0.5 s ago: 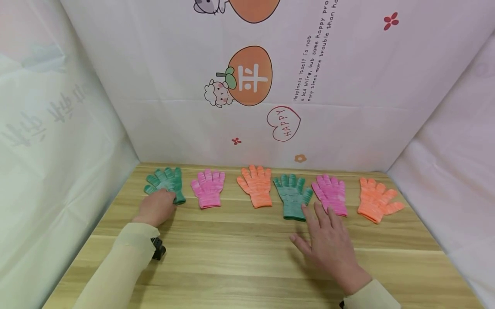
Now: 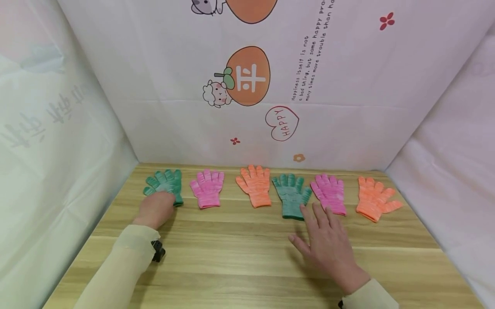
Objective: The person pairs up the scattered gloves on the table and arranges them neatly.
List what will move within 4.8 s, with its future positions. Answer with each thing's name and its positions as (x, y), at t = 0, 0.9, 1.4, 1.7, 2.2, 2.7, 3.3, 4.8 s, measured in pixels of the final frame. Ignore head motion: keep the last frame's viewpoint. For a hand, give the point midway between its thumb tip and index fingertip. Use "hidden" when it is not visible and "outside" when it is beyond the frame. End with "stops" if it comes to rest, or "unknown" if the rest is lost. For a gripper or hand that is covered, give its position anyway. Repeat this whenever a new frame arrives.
green knit glove: (166, 186) (161, 189) (168, 192) (170, 195) (179, 194) (189, 196) (203, 203) (244, 230)
left hand: (176, 208) (174, 205) (173, 201) (172, 196) (179, 197) (187, 201) (199, 209) (243, 238)

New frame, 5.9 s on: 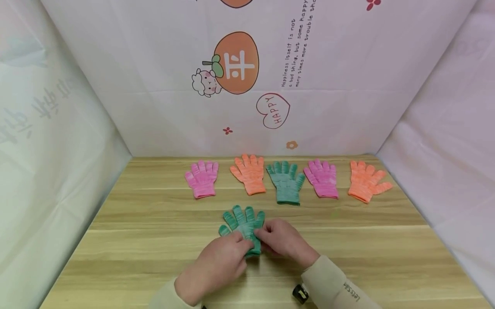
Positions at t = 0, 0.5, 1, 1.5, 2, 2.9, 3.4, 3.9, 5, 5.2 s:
green knit glove: (244, 230) (245, 236) (243, 238) (243, 236) (246, 235) (248, 233) (234, 234) stops
right hand: (264, 239) (266, 247) (266, 249) (266, 248) (261, 260) (258, 264) (265, 248) (281, 224) (301, 196) (301, 195)

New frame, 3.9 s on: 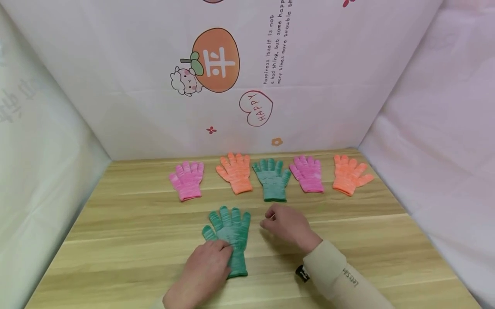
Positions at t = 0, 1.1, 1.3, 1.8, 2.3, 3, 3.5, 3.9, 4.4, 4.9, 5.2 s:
green knit glove: (272, 179) (272, 179) (272, 179) (272, 179) (272, 179) (271, 181) (270, 181) (270, 181) (273, 182) (277, 184) (281, 186)
left hand: (236, 260) (222, 259) stops
right hand: (268, 221) (287, 193) (287, 192) (289, 193) (286, 191) (286, 193) (287, 191) (288, 187) (291, 184) (291, 183) (296, 187)

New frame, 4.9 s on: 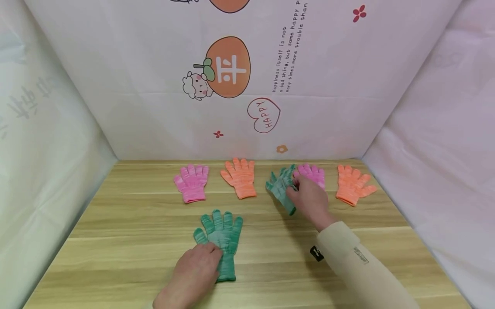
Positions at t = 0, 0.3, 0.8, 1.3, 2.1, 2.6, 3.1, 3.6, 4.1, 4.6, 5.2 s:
green knit glove: (283, 190) (288, 192) (297, 199) (297, 202) (277, 221) (275, 231) (275, 237) (274, 240) (276, 238) stops
right hand: (297, 190) (302, 194) (312, 201) (311, 210) (295, 230) (290, 240) (280, 253) (284, 247) (279, 252) stops

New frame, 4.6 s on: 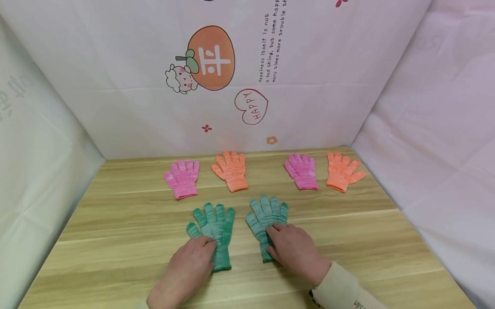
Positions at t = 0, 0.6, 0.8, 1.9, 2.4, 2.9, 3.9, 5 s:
right hand: (271, 241) (271, 241) (271, 240) (284, 233) (290, 234) (290, 236) (287, 228) (289, 230)

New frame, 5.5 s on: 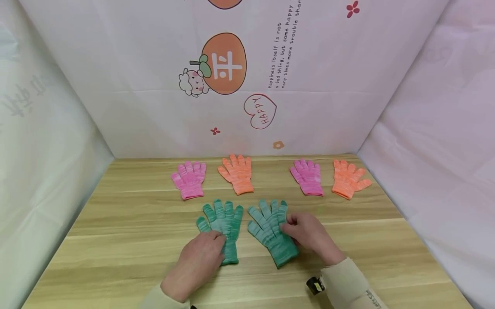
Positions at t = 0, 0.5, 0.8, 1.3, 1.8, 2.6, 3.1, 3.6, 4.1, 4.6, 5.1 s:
green knit glove: (273, 232) (268, 224) (262, 220) (248, 214) (229, 214) (219, 218) (219, 227) stops
left hand: (228, 247) (228, 246) (228, 245) (229, 237) (223, 226) (213, 221) (213, 224) (214, 230) (215, 234) (217, 239) (219, 242)
right hand: (292, 230) (283, 222) (277, 217) (263, 213) (244, 213) (232, 215) (232, 221) (234, 228) (235, 230) (238, 230) (224, 246)

